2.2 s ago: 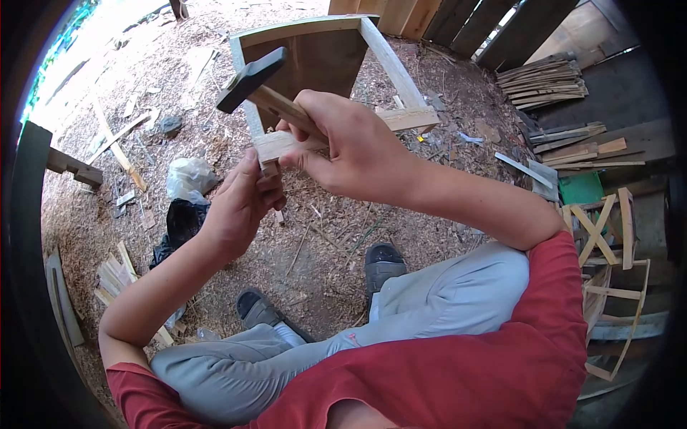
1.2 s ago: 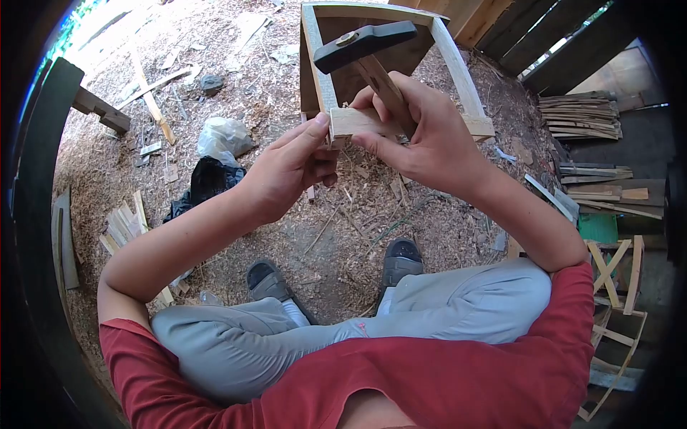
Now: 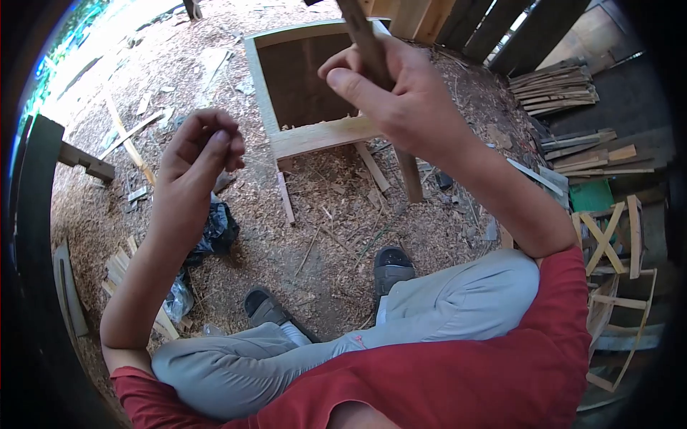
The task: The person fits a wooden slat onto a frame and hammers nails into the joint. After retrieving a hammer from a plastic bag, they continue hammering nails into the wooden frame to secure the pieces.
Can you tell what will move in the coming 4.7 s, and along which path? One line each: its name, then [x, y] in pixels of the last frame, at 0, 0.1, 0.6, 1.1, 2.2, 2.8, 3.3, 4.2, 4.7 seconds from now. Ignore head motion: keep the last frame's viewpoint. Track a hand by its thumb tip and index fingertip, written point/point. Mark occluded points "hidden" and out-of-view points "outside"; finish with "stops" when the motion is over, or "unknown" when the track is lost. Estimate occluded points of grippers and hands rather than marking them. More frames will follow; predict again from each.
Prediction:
wooden-handled hammer: [376, 66] [373, 63] [332, 79] [323, 84] [295, 96] [294, 98] [298, 96] [306, 98] [299, 103]
wooden frame with slats and dark panel: [327, 90] [327, 90] [327, 90] [327, 90] [283, 97] [257, 109] [271, 98] [286, 99] [298, 96]
small nail: hidden hidden hidden [276, 135] [265, 146] [266, 146] [266, 146] hidden hidden
left hand: [223, 134]/[233, 129] [231, 129]/[243, 119] [277, 128]/[261, 90] [252, 114]/[249, 105] [267, 137]/[277, 147] [239, 145]/[234, 118] [278, 170]/[263, 138] [265, 149]/[272, 137] [269, 148]/[274, 140]
right hand: [333, 82]/[349, 88] [329, 82]/[347, 86] [290, 118]/[312, 102] [285, 120]/[311, 106] [272, 135]/[293, 125] [272, 138]/[284, 130] [276, 136]/[290, 128] [282, 136]/[301, 129] [274, 141]/[295, 128]

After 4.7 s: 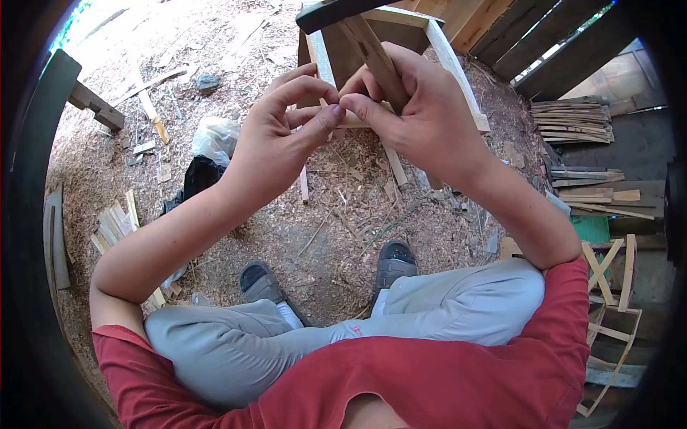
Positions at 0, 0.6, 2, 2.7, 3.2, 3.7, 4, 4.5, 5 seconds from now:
wooden-handled hammer: [384, 73] [410, 91] [419, 88] [425, 84] [437, 69] [416, 95] [421, 91] [408, 106] [421, 93]
right hand: [348, 103]/[373, 96] [412, 111]/[415, 122] [426, 109]/[399, 72] [439, 96]/[414, 53] [446, 91]/[424, 43] [423, 111]/[394, 73] [429, 114]/[404, 75] [414, 117]/[389, 75] [398, 103]/[394, 94]

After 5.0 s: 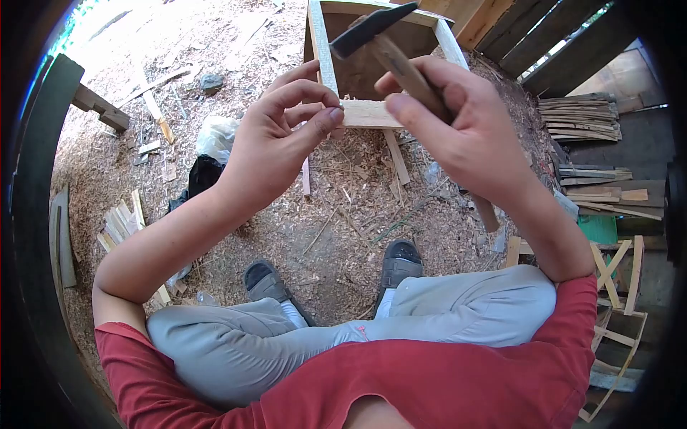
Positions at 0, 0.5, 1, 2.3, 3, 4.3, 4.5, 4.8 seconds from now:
wooden-handled hammer: [419, 88] [373, 87] [369, 80] [431, 68] [435, 98] [402, 90] stops
wooden frame with slats and dark panel: [383, 66] [387, 68] [388, 67] [398, 49] [380, 43] [373, 39] stops
left hand: [337, 112]/[338, 107] [333, 116]/[337, 112] [329, 112]/[320, 80] [348, 107]/[357, 114] [343, 85]/[356, 93] [342, 84]/[361, 96] [341, 89]/[368, 108] [342, 89]/[366, 102]
right hand: [394, 99]/[390, 91] [345, 104]/[358, 118] [337, 93]/[347, 104] [416, 74]/[408, 87] [439, 114]/[428, 94] [429, 123]/[397, 62] stops

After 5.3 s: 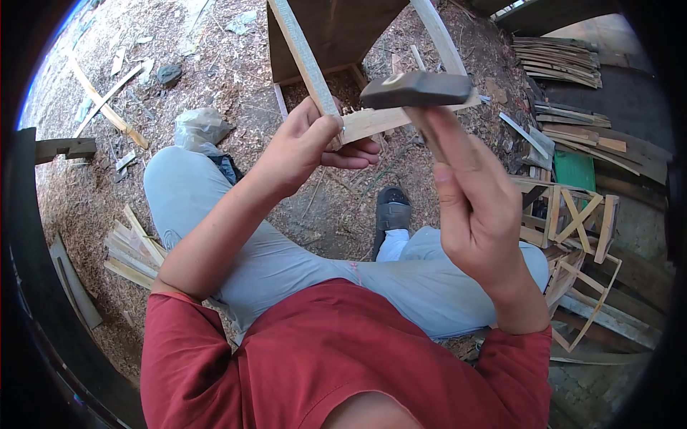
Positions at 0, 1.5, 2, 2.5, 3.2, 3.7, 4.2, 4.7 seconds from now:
wooden-handled hammer: [435, 137] [402, 149] [432, 138] [395, 156] [400, 150] [399, 151] [449, 128] [421, 144]
left hand: [338, 116]/[358, 122] [338, 110]/[351, 107] [338, 115]/[343, 114] [339, 113]/[344, 111] [341, 112]/[352, 107] [341, 116]/[341, 115] [347, 118]/[347, 115] [346, 124]/[355, 115]
right hand: [437, 169]/[419, 108] [423, 174]/[397, 119] [436, 169]/[418, 107] [428, 179]/[398, 125] [425, 178]/[396, 120] [430, 177]/[397, 121] [460, 164]/[450, 93] [441, 173]/[418, 115]

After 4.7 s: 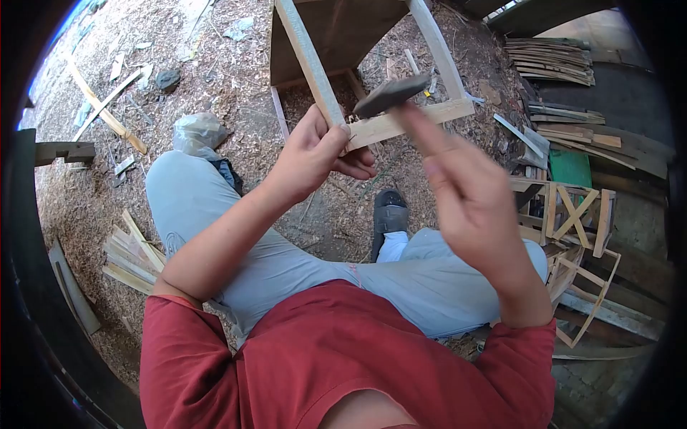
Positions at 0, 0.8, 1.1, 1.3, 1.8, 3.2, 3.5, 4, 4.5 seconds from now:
wooden-handled hammer: [415, 137] [419, 143] [431, 138] [423, 140] [392, 158] [397, 155] [394, 159] [493, 142] [472, 138]
right hand: [436, 165]/[411, 109] [439, 178]/[407, 116] [449, 174]/[435, 106] [432, 176]/[408, 123] [431, 183]/[403, 133] [430, 193]/[402, 147] [442, 181]/[418, 128] [469, 190]/[487, 124] [460, 176]/[467, 106]

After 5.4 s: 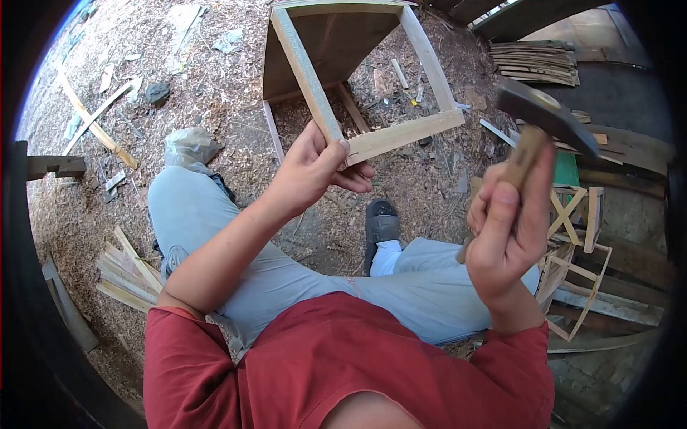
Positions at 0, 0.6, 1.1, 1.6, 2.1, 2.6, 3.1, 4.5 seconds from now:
wooden-handled hammer: [524, 159] [508, 163] [495, 154] [423, 164] [397, 181] [407, 177] [518, 163] [405, 199]
left hand: [342, 141]/[345, 133] [341, 138]/[344, 130] [340, 140]/[345, 130] [350, 145]/[349, 144] [344, 139]/[347, 128] [350, 139]/[350, 138] [349, 140]/[353, 136] [353, 141]/[337, 161]
right hand: [433, 200]/[430, 148] [468, 198]/[502, 139] [467, 184]/[492, 132] [435, 194]/[430, 145] [421, 207]/[409, 161] [419, 204]/[411, 158] [501, 189]/[521, 136] [404, 212]/[406, 167]

